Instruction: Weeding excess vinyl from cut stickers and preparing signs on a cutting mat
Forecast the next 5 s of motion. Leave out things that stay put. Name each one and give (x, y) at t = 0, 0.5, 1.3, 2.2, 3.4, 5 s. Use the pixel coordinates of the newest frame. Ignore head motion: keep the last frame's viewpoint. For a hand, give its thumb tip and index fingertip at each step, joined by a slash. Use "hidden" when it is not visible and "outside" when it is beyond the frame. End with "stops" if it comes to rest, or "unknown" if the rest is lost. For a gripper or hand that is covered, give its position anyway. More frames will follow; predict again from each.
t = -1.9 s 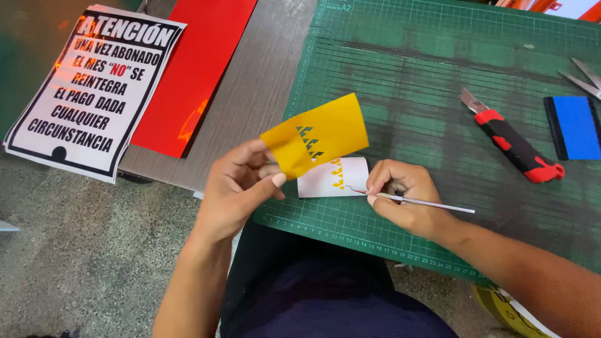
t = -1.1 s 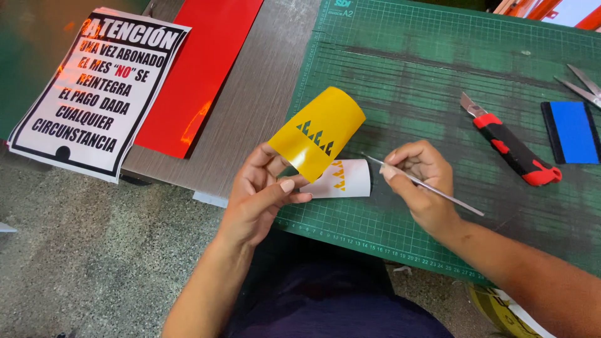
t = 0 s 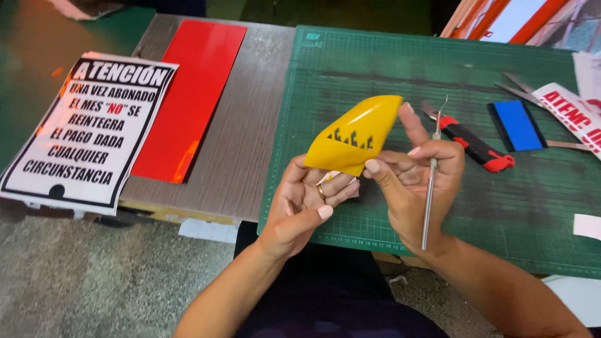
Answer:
yellow vinyl piece with cut-outs: (354, 134) (388, 56) outside outside (423, 10) outside
metal weeding pick: (432, 174) (504, 99) (578, 45) (534, 73) (519, 69) outside
left hand: (329, 210)/(321, 163) (329, 70)/(316, 27) (401, 2)/outside outside (413, 6)/outside unknown
right hand: (371, 164)/(417, 159) (415, 96)/(489, 80) (482, 18)/outside (452, 31)/(520, 60) (468, 12)/(510, 58) outside

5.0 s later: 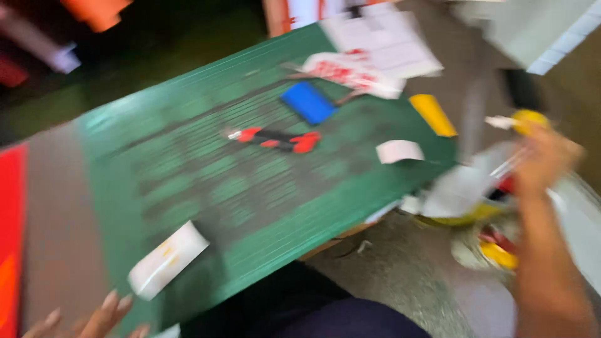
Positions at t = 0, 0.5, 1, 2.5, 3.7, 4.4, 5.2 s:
metal weeding pick: (507, 165) hidden hidden (177, 185) (211, 189) (201, 196) (239, 187)
red and black utility knife: (273, 140) (273, 140) (273, 140) (273, 140) (158, 206) (153, 211) (194, 198)
red vinyl sticker sheet with white backing: (11, 239) (11, 239) (11, 239) (55, 255) (203, 206) (203, 211) (203, 211)

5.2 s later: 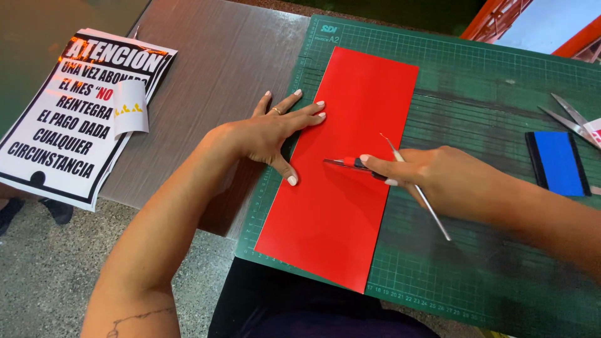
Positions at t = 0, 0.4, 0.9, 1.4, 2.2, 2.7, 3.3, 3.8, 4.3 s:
metal weeding pick: (418, 190) (489, 217) (520, 197) (416, 321) outside outside outside (434, 140) (443, 173)
red and black utility knife: (372, 167) (426, 189) (506, 150) (515, 155) stops
red vinyl sticker sheet with white backing: (340, 169) (338, 168) (339, 160) (327, 135) (377, 186) (386, 197) (381, 192) (342, 190) (341, 195)
plain red vinyl offcut: hidden hidden hidden (360, 262) outside outside outside hidden hidden
left hand: (295, 189)/(324, 114) (295, 189)/(324, 116) (298, 193)/(311, 119) (316, 224)/(311, 164) (365, 302)/(385, 240) (386, 320)/(397, 259) (349, 196)/(324, 142) (326, 172)/(342, 121) (380, 158)/(387, 135)
right hand: (406, 184)/(367, 163) (480, 207)/(428, 184) (504, 181)/(521, 140) (392, 330)/(383, 271) unknown

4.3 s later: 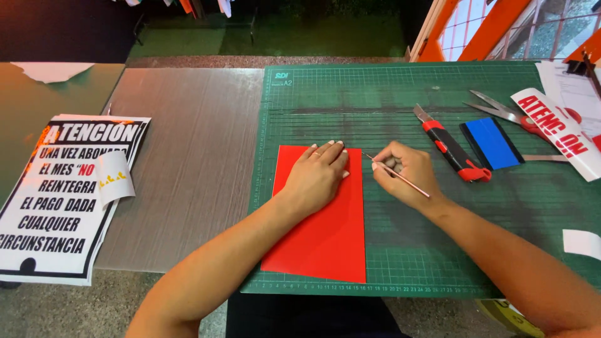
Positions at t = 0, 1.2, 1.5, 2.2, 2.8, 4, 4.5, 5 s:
metal weeding pick: (398, 176) (395, 177) (391, 186) (397, 184) (398, 175) (394, 177) (392, 181) (389, 181)
left hand: (344, 175)/(345, 155) (344, 173)/(356, 165) (344, 172)/(355, 166) (341, 170)/(354, 167) (343, 169)/(354, 166) (346, 171)/(358, 163) (339, 172)/(344, 166) (317, 204)/(318, 191)
right hand: (375, 168)/(375, 161) (373, 166)/(378, 165) (369, 171)/(373, 174) (372, 172)/(376, 175) (375, 165)/(379, 164) (373, 166)/(378, 165) (371, 167)/(378, 170) (372, 169)/(377, 171)

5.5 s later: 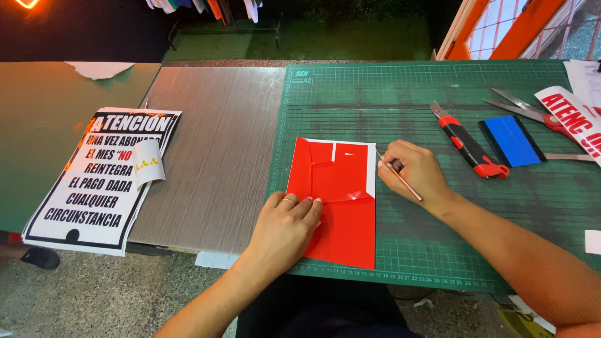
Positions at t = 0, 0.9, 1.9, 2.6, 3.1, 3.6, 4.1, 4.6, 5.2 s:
metal weeding pick: (399, 177) (386, 176) (390, 174) (385, 179) (415, 224) (463, 298) outside outside outside
thin red vinyl border strip: (324, 197) (299, 220) (222, 313) outside outside outside outside outside outside
left hand: (317, 215)/(319, 203) (284, 232)/(293, 224) outside outside (303, 291)/(320, 240) (333, 195)/(340, 162) (400, 306)/(412, 286) (466, 332)/(486, 293) outside
right hand: (382, 163)/(388, 166) (366, 175)/(359, 158) (370, 175)/(365, 158) (358, 176)/(359, 155) outside outside outside outside outside

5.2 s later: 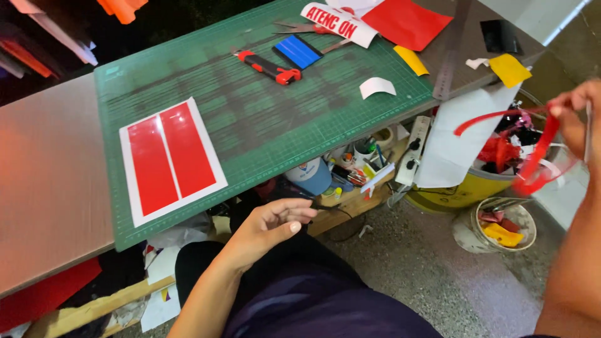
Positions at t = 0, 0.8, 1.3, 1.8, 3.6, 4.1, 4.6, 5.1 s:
metal weeding pick: (589, 131) hidden hidden hidden hidden (564, 79) hidden hidden
thin red vinyl border strip: (535, 150) (479, 75) hidden hidden (483, 70) (483, 70) hidden hidden
left hand: (300, 225)/(310, 204) (297, 235)/(303, 207) (185, 234)/(193, 228) (131, 153)/(133, 146) (297, 149)/(316, 111) (311, 172)/(332, 165) (193, 221)/(189, 188) outside
right hand: (553, 107)/(574, 106) (470, 54)/(476, 54) unknown

